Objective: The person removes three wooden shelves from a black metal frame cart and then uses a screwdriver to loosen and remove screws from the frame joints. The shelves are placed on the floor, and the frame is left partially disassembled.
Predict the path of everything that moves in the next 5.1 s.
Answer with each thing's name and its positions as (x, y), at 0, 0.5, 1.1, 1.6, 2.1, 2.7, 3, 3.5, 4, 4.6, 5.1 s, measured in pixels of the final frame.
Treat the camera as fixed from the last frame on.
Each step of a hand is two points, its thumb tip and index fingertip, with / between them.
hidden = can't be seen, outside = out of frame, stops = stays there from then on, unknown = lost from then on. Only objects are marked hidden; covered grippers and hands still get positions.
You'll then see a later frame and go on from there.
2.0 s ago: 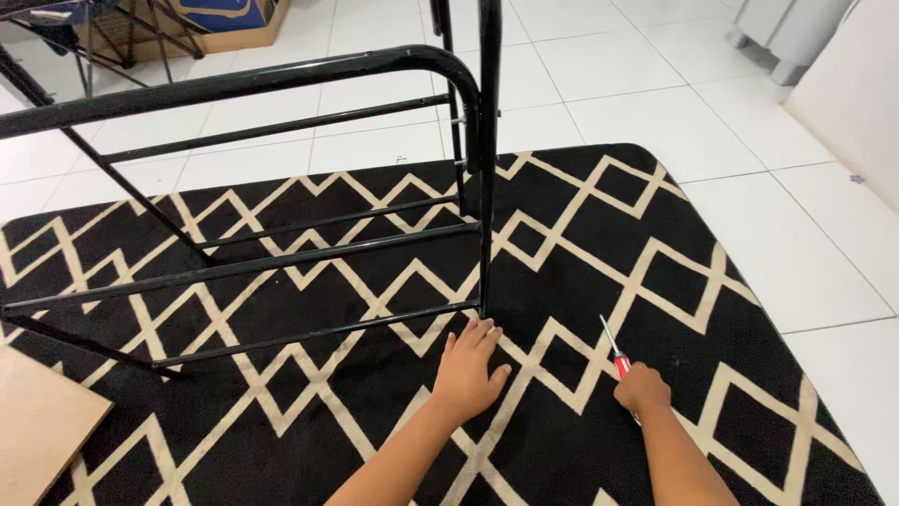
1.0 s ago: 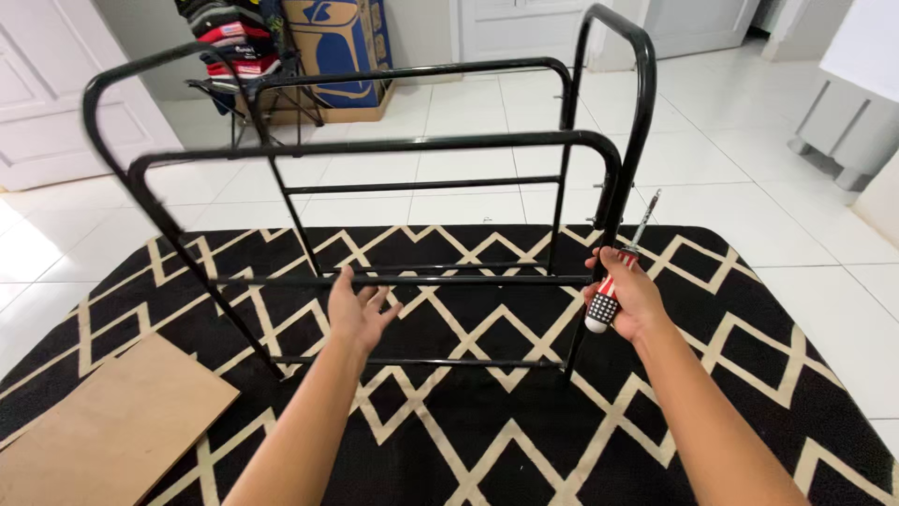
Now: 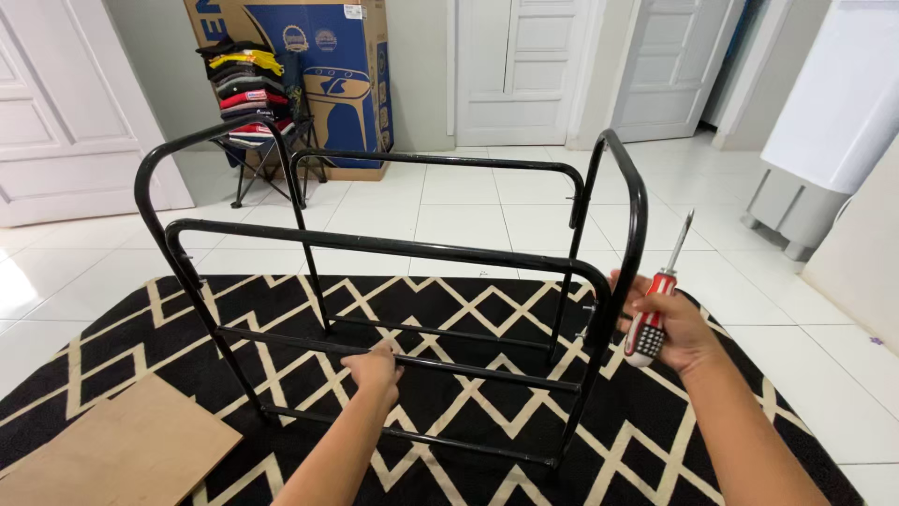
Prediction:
black metal cart frame: (400, 302) (410, 292) (421, 277) (411, 288) (402, 282) (389, 261) (409, 264) (415, 278) (401, 268) (396, 273) (392, 273)
screwdriver with stars-and-stripes handle: (659, 295) (663, 259) (649, 290) (646, 276) (693, 325) (695, 351) (697, 354) (711, 321) (691, 327) stops
left hand: (389, 340)/(352, 355) (389, 344)/(367, 341) (380, 309)/(346, 325) (412, 322)/(356, 335) (581, 381)/(568, 359) (556, 314)/(553, 318) (577, 326)/(571, 326) (581, 325)/(551, 293) (574, 307)/(571, 280) (577, 307)/(578, 292) (576, 310)/(582, 301)
right hand: (633, 305)/(615, 279) (626, 256)/(628, 233) (608, 283)/(619, 262) (608, 275)/(610, 242) (689, 313)/(686, 309) (688, 353)/(677, 340) (698, 339)/(674, 340) (732, 352)/(725, 324) (728, 349)/(718, 329) stops

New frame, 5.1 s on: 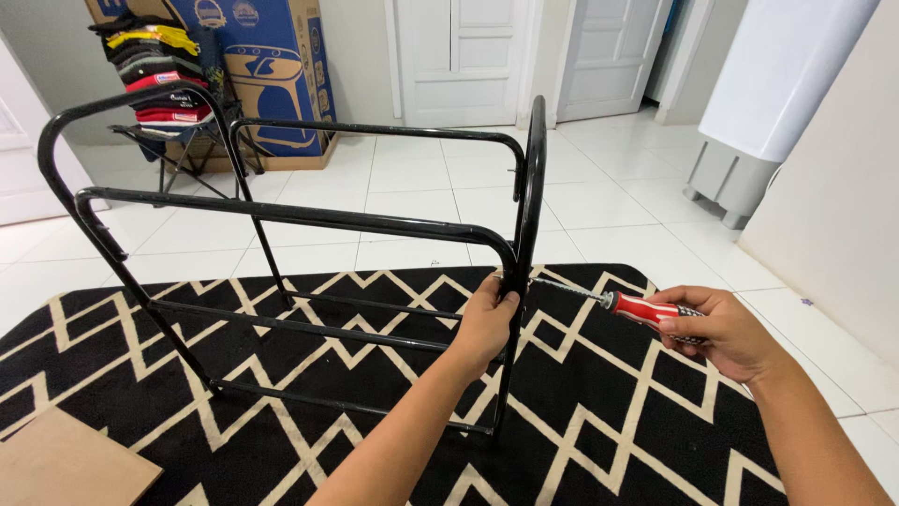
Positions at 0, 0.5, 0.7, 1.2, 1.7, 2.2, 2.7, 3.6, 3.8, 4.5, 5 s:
screwdriver with stars-and-stripes handle: (629, 306) (627, 305) (628, 306) (665, 295) (641, 302) (636, 304) (634, 296) (632, 296) (632, 292) (626, 282) (628, 283)
left hand: (515, 295)/(522, 284) (518, 289)/(526, 276) (520, 289)/(527, 278) (518, 284)/(517, 260) (520, 284)/(526, 267) (521, 282)/(528, 265) (522, 282)/(529, 267) (523, 284)/(519, 266) stops
right hand: (658, 322)/(648, 308) (660, 322)/(647, 308) (658, 326)/(648, 310) (695, 321)/(686, 294) (672, 333)/(665, 302) (671, 331)/(661, 302) (677, 312)/(666, 291) (654, 330)/(665, 303) (653, 320)/(663, 285) (682, 267)/(673, 292) (664, 310)/(676, 281)

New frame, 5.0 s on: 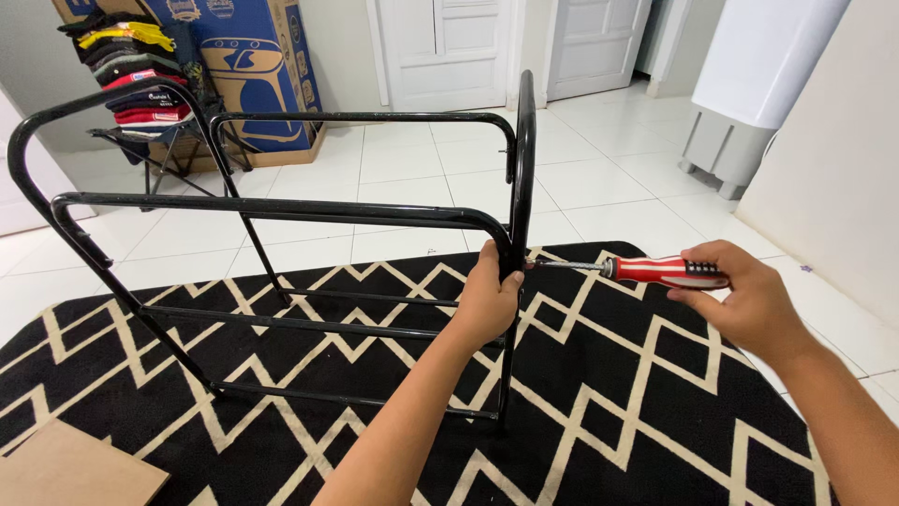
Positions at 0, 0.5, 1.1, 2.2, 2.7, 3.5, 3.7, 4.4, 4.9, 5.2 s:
screwdriver with stars-and-stripes handle: (632, 268) (637, 263) (642, 275) (651, 275) (651, 279) (642, 289) (643, 282) (639, 281) stops
left hand: (518, 271)/(515, 253) (519, 276)/(515, 253) (524, 274)/(521, 253) (523, 274)/(518, 256) (518, 276)/(517, 262) (504, 302)/(484, 256) (506, 305)/(475, 257) (512, 309)/(489, 263) stops
right hand: (670, 295)/(682, 264) (716, 239)/(682, 252) (682, 296)/(679, 274) (703, 270)/(687, 272) (696, 311)/(695, 275) (698, 300)/(686, 292) (685, 313)/(686, 278) (691, 279)/(679, 280) (714, 249)/(673, 271) (701, 269)/(690, 287)

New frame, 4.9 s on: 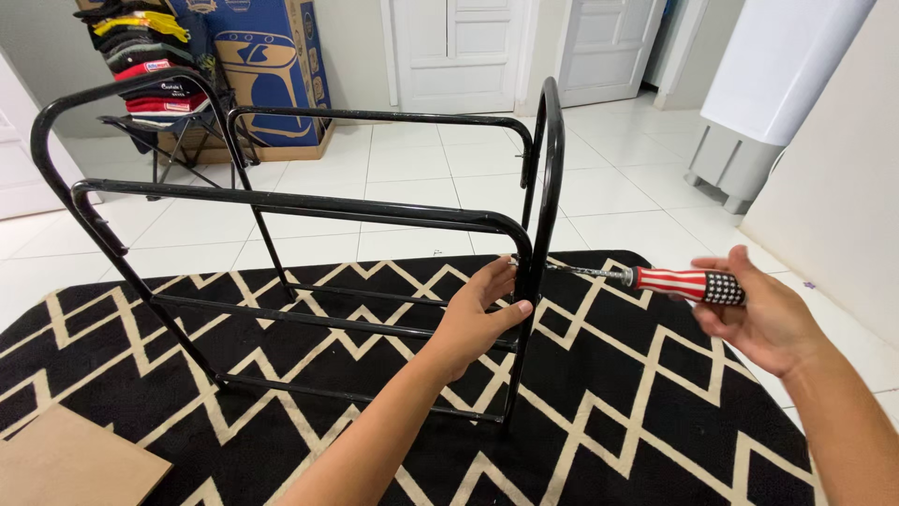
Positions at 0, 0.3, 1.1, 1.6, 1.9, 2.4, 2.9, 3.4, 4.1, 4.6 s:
right hand: (730, 259)/(687, 280) (715, 279)/(703, 296) (725, 281)/(708, 282) (718, 282)/(702, 303) (708, 287)/(702, 268) (728, 271)/(706, 276) (728, 272)/(702, 273) (717, 283)/(705, 273) (716, 278)/(705, 270) (727, 265)/(698, 303)

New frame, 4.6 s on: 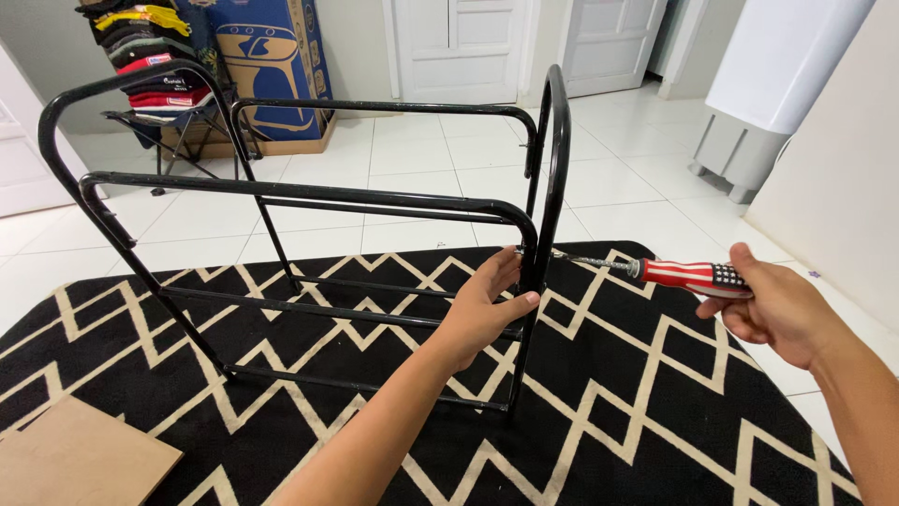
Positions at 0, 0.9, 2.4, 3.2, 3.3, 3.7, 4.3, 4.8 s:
right hand: (733, 252)/(703, 290) (734, 258)/(712, 274) (740, 242)/(716, 259) (727, 266)/(711, 254) (724, 271)/(713, 244) (724, 261)/(698, 281) (743, 247)/(708, 272) (735, 267)/(734, 244)

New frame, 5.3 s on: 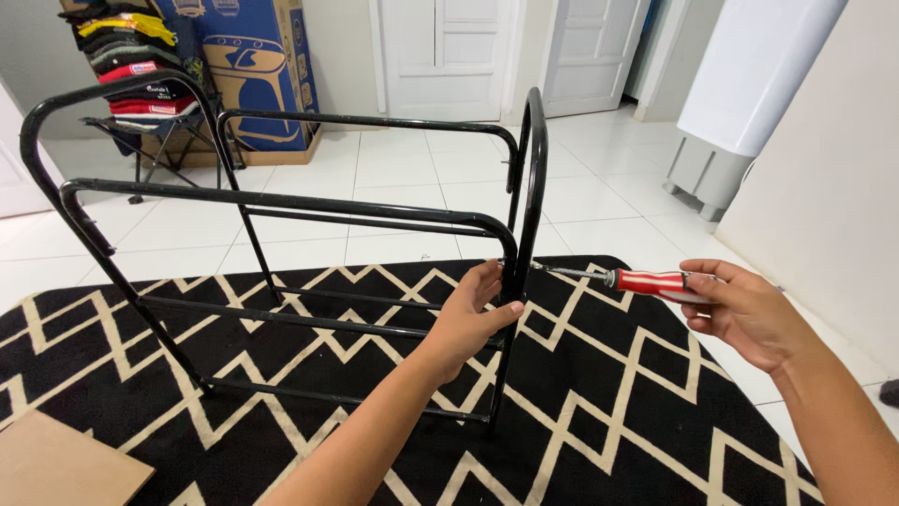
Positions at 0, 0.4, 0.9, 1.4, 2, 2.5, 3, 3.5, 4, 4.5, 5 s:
right hand: (692, 274)/(676, 274) (692, 278)/(671, 285) (689, 288)/(691, 260) (701, 268)/(690, 281) (704, 253)/(684, 280) (685, 292)/(688, 264) (694, 278)/(680, 299) (683, 288)/(683, 279) (685, 276)/(677, 284) (695, 283)/(703, 258) (699, 269)/(691, 271)

